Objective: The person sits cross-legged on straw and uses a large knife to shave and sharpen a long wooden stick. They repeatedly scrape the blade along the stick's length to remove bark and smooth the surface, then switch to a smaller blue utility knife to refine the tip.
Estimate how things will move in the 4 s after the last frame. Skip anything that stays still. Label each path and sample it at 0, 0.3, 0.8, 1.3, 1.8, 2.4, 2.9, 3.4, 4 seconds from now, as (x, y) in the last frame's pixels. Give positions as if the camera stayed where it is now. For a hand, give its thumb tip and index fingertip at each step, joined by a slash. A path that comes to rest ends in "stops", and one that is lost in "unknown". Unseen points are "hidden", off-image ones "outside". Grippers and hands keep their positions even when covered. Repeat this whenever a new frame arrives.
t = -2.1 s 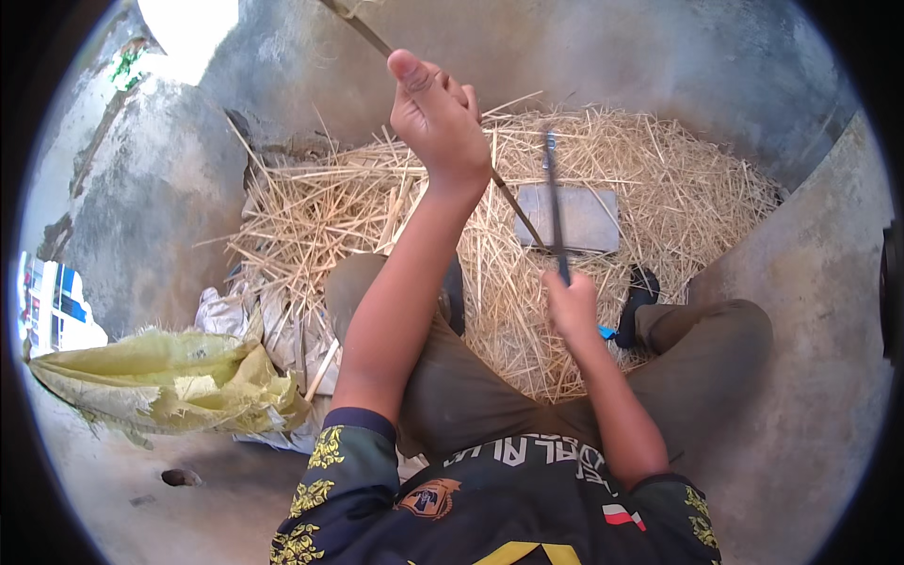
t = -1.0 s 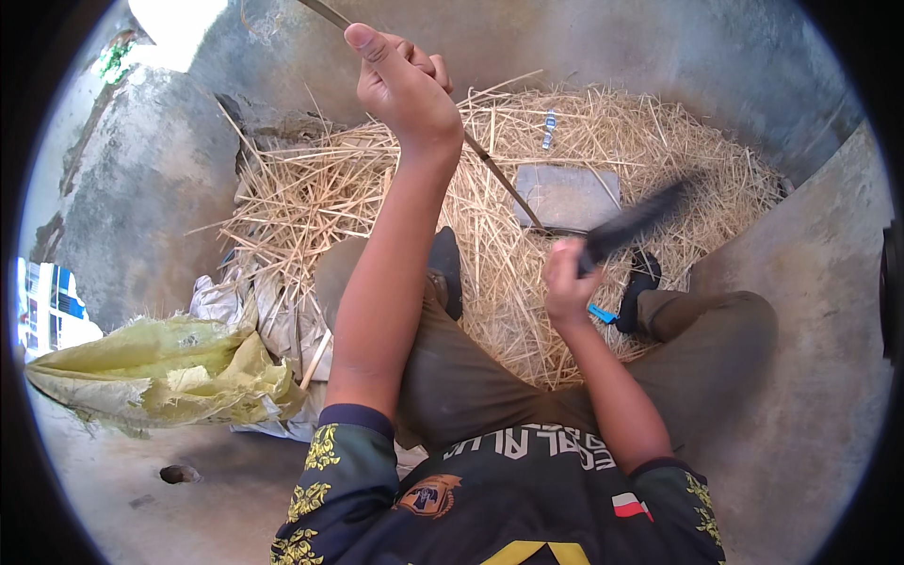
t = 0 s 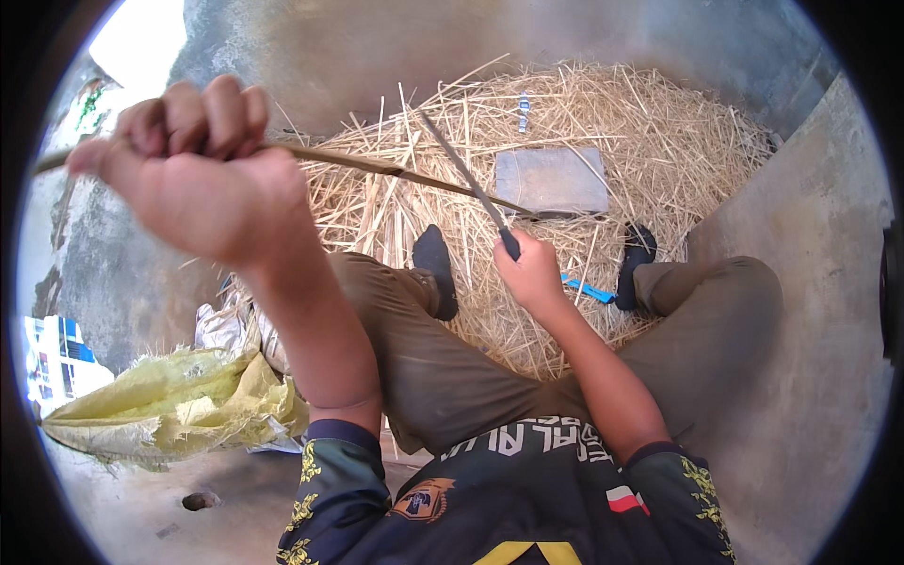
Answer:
long thin bamboo stick: (318, 155) (331, 131) (318, 131) (335, 118) (337, 113) (328, 122) (323, 125) (317, 126) (313, 122)
large black knife: (473, 184) (501, 205) (559, 196) (571, 198) (589, 224) (577, 224) (572, 229) (607, 141) (584, 167)
left hand: (75, 194)/(161, 151) (111, 152)/(195, 117) (104, 159)/(187, 126) (140, 145)/(217, 114) (140, 131)/(219, 104) (124, 141)/(203, 116) stops
right hand: (502, 243)/(508, 257) (500, 238)/(507, 254) (551, 233)/(557, 249) (560, 227)/(560, 245) (572, 244)/(574, 258) (563, 242)/(567, 253) (560, 248)/(565, 262) (578, 185)/(579, 199) (573, 208)/(574, 223)

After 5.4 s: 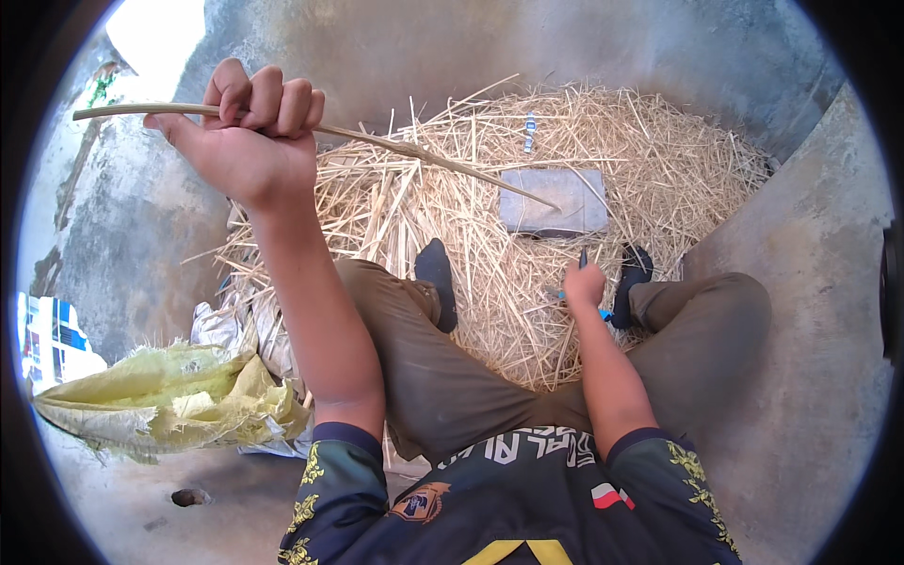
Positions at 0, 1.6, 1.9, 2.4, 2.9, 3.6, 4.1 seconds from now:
long thin bamboo stick: (339, 131) (343, 129) (339, 136) (343, 127) (344, 136) (358, 133) (347, 144)
large black knife: (583, 240) (563, 241) (571, 209) (561, 224) (563, 242) (477, 173) (462, 170)
left hand: (149, 117)/(234, 117) (148, 124)/(235, 109) (151, 126)/(234, 113) (143, 126)/(234, 102) (163, 123)/(229, 121) (145, 127)/(224, 114) (136, 134)/(217, 127)
right hand: (575, 259)/(581, 271) (558, 276)/(560, 286) (557, 238)/(561, 245) (558, 245)/(558, 264) (558, 259)/(558, 278) (487, 211)/(495, 240) (480, 218)/(485, 251)

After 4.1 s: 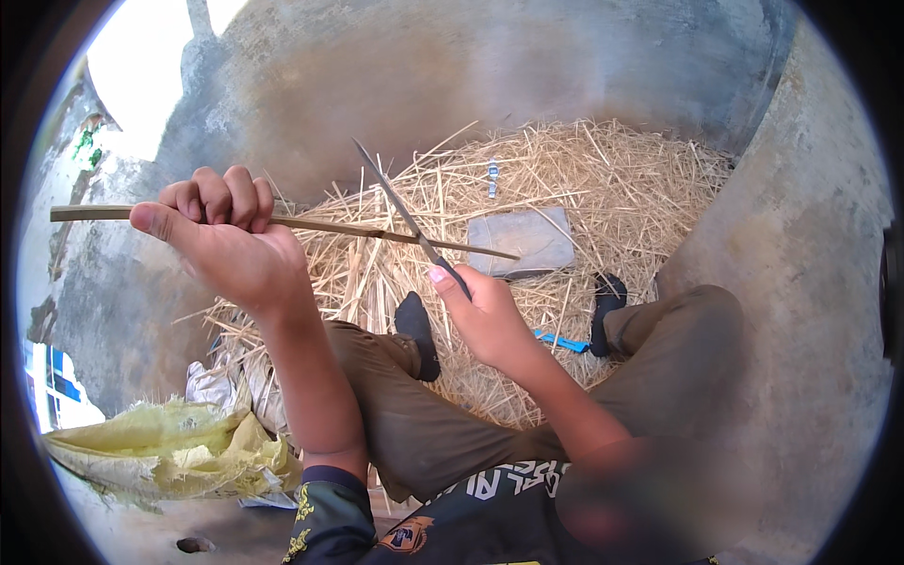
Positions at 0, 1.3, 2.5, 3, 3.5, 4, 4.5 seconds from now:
long thin bamboo stick: (304, 225) (378, 223) (372, 215) (372, 218) (372, 215) (383, 209) (391, 203)
large black knife: (417, 230) (497, 254) (478, 264) (524, 231) (530, 223) (571, 239) (556, 247)
left hand: (131, 219)/(197, 214) (282, 151)/(340, 171) (288, 149)/(344, 172) (287, 149)/(341, 174) (287, 152)/(341, 174) (297, 140)/(353, 169) (302, 140)/(355, 169)
right hand: (435, 273)/(446, 302) (508, 301)/(512, 325) (502, 304)/(496, 342) (533, 285)/(527, 317) (533, 287)/(522, 324) (544, 288)/(524, 320) (519, 304)/(510, 339)

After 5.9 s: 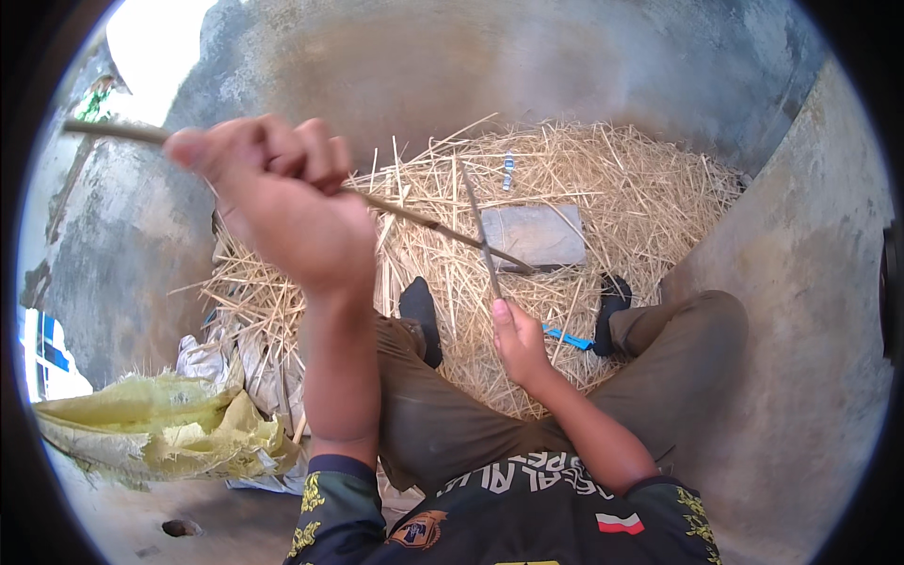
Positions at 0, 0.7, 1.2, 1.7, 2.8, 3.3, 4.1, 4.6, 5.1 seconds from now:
long thin bamboo stick: (364, 198) (367, 200) (363, 187) (344, 183) (397, 116) (412, 131) (389, 140) (396, 144) (376, 144)
large black knife: (486, 251) (437, 237) (446, 218) (456, 223) (597, 167) (573, 209) (607, 188) (482, 221) (491, 217)
left hand: (175, 154)/(269, 170) (119, 204)/(228, 208) (142, 167)/(236, 164) (145, 167)/(228, 165) (277, 33)/(351, 28) (281, 53)/(337, 63) (301, 55)/(344, 62) (311, 64)/(351, 67) (286, 78)/(329, 81)
right hand: (498, 302)/(497, 325) (458, 291)/(458, 319) (471, 280)/(468, 313) (470, 264)/(472, 290) (572, 219)/(566, 250) (539, 255)/(530, 280) (520, 263)/(514, 287) (498, 272)/(502, 292) (497, 267)/(507, 285)

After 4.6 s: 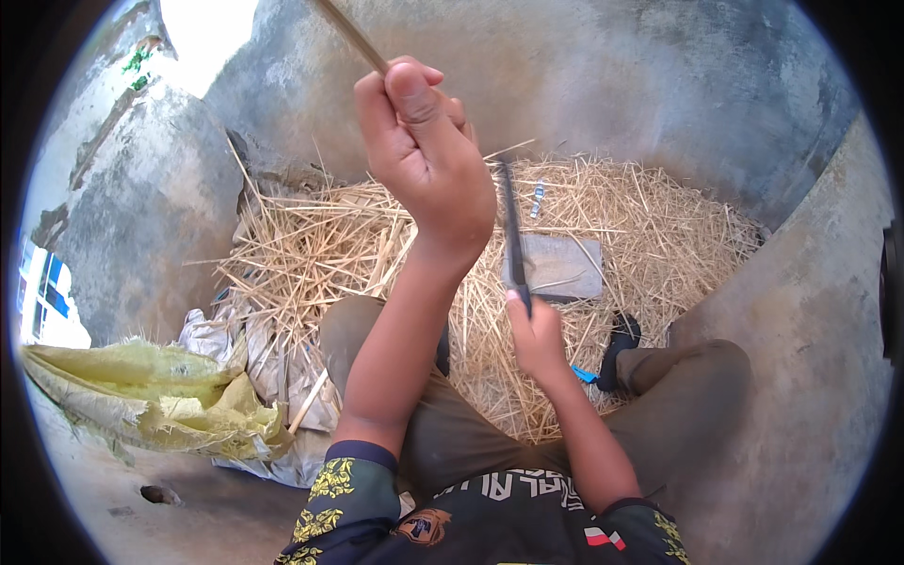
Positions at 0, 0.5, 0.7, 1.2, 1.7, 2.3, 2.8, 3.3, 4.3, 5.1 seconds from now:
long thin bamboo stick: (463, 167) (441, 163) (437, 166) (427, 173) (419, 184) (438, 188) (436, 182) (423, 187) (444, 192) (428, 193)
large black knife: (514, 247) (522, 245) (571, 204) (560, 204) (593, 199) (611, 257) (526, 262) (571, 242) (623, 220) (556, 248)
left hand: (397, 74)/(429, 84) (366, 81)/(404, 92) (359, 94)/(396, 103) (334, 104)/(373, 98) (326, 118)/(366, 118) (340, 128)/(388, 146) (351, 122)/(394, 141) (323, 128)/(369, 141) (332, 128)/(380, 139) (314, 128)/(365, 149)
right hand: (523, 298)/(523, 318) (521, 293)/(528, 311) (557, 273)/(553, 288) (535, 284)/(542, 297) (573, 263)/(561, 294) (549, 293)/(539, 300) (538, 291)/(542, 300) (542, 289)/(544, 298) (574, 271)/(564, 291) (556, 277)/(553, 300)

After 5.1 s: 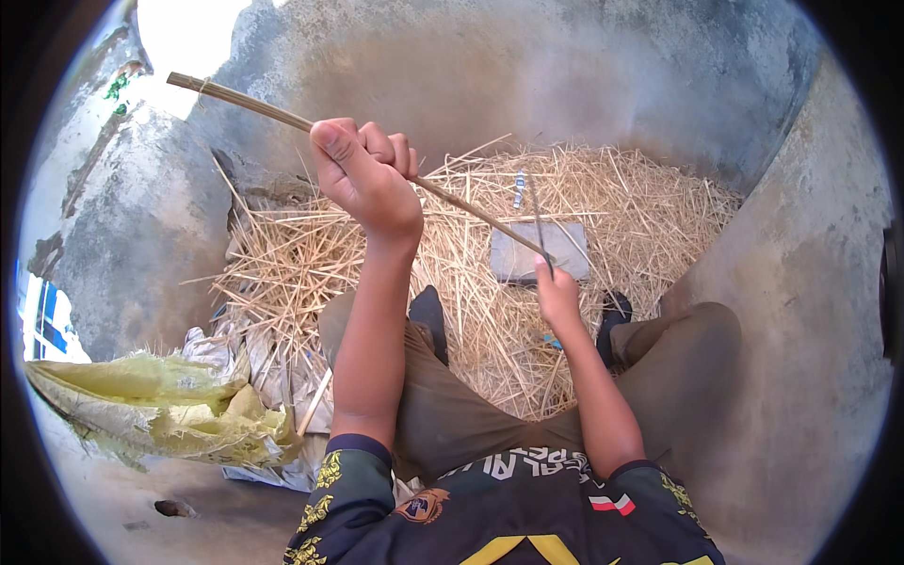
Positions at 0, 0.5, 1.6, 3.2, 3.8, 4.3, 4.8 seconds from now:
large black knife: (541, 233) (559, 222) (550, 210) (539, 247) (532, 250) (541, 269) (555, 202)
left hand: (314, 130)/(358, 147) (301, 135)/(354, 154) (296, 142)/(352, 150) (287, 140)/(343, 154) (287, 139)/(339, 158) (294, 136)/(347, 147) (300, 139)/(353, 151)
right hand: (544, 260)/(543, 283) (558, 263)/(555, 295) (552, 260)/(546, 294) (534, 274)/(534, 304) (528, 273)/(527, 300) (539, 287)/(547, 308) (539, 239)/(543, 254)

